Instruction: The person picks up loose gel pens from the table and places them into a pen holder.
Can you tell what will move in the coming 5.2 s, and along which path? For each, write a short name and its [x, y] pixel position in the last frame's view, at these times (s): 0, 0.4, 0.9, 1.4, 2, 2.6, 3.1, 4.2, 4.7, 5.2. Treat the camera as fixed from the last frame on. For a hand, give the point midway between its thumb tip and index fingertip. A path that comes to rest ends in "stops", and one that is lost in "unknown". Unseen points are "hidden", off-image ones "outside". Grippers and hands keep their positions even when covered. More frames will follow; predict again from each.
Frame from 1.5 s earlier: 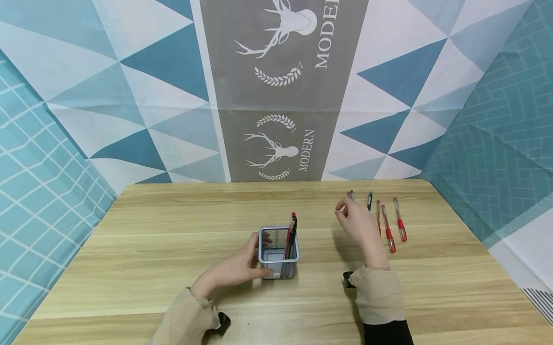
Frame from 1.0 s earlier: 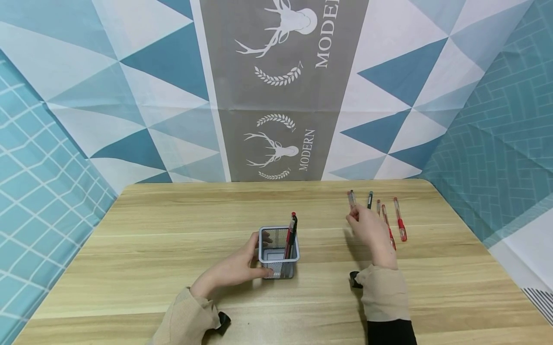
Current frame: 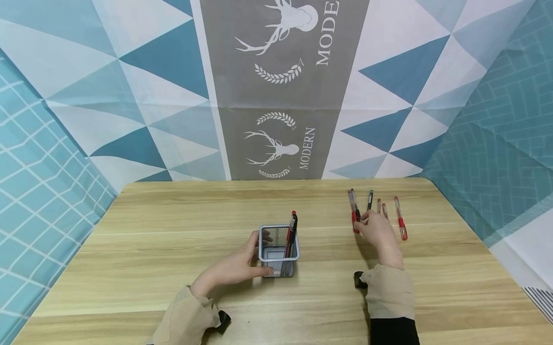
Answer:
red gel pen: [353, 212] [352, 211] [351, 212] [345, 211] [347, 205] [351, 200] [354, 198] [356, 203] [354, 203] [350, 202]
right hand: [356, 223] [350, 225] [349, 231] [354, 234] [356, 223] [357, 205] [359, 193] [367, 181] [368, 178] [362, 178]

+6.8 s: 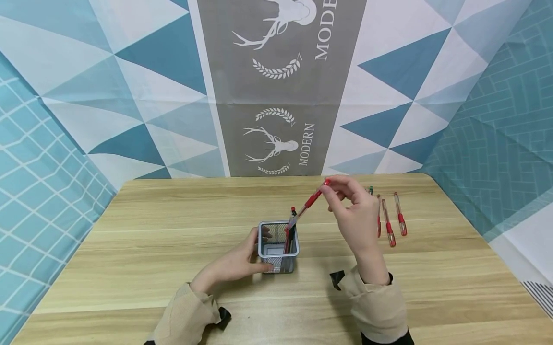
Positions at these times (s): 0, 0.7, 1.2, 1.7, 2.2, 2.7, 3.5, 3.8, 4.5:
red gel pen: [308, 205] [287, 226] [285, 230] stops
right hand: [320, 185] [284, 206] [280, 209] [279, 209] [280, 210] [281, 211] [298, 196] [320, 191] [351, 200]

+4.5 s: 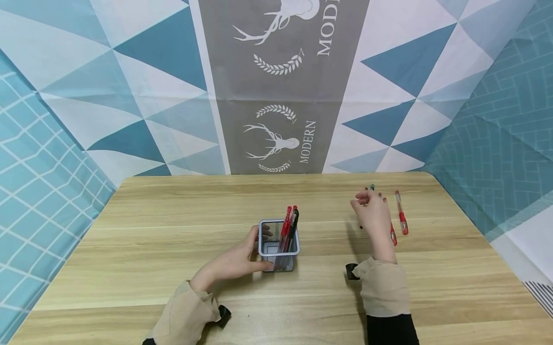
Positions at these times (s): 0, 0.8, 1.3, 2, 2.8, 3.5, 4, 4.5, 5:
black gel pen: [364, 207] [364, 207] [363, 208] [356, 206] [358, 201] [358, 201] [364, 199] [366, 194] [366, 192]
right hand: [352, 199] [359, 216] [358, 225] [363, 227] [370, 213] [372, 198] [375, 189] [381, 185] [387, 177]

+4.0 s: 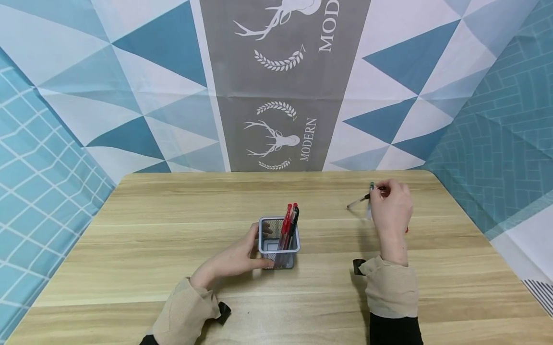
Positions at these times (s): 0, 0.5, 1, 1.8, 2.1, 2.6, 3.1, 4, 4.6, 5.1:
black gel pen: [365, 197] [367, 192] [368, 190] [363, 188] [356, 190] [333, 193] [301, 210] [283, 223] [280, 227] [279, 229]
right hand: [375, 187] [382, 183] [388, 175] [392, 171] [387, 171] [359, 174] [311, 191] [283, 205] [279, 209] [278, 210]

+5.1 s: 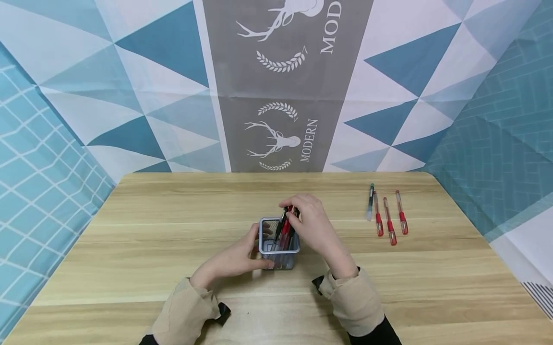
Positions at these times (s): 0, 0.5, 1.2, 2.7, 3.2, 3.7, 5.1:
right hand: [278, 210] [278, 211] [280, 204] [350, 190] [363, 195] [376, 200] [381, 216]

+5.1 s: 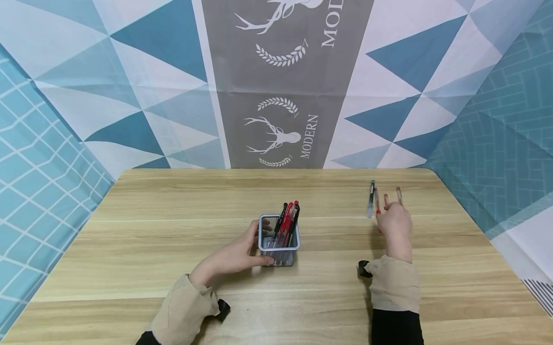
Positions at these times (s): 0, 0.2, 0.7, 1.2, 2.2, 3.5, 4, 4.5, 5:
red gel pen: [378, 209] [378, 209] [378, 209] [377, 210] [381, 205] [388, 194] [356, 189] [339, 193] [306, 204]
right hand: [382, 214] [381, 215] [376, 223] [378, 228] [388, 223] [414, 180] [395, 168] [376, 167] [331, 181]

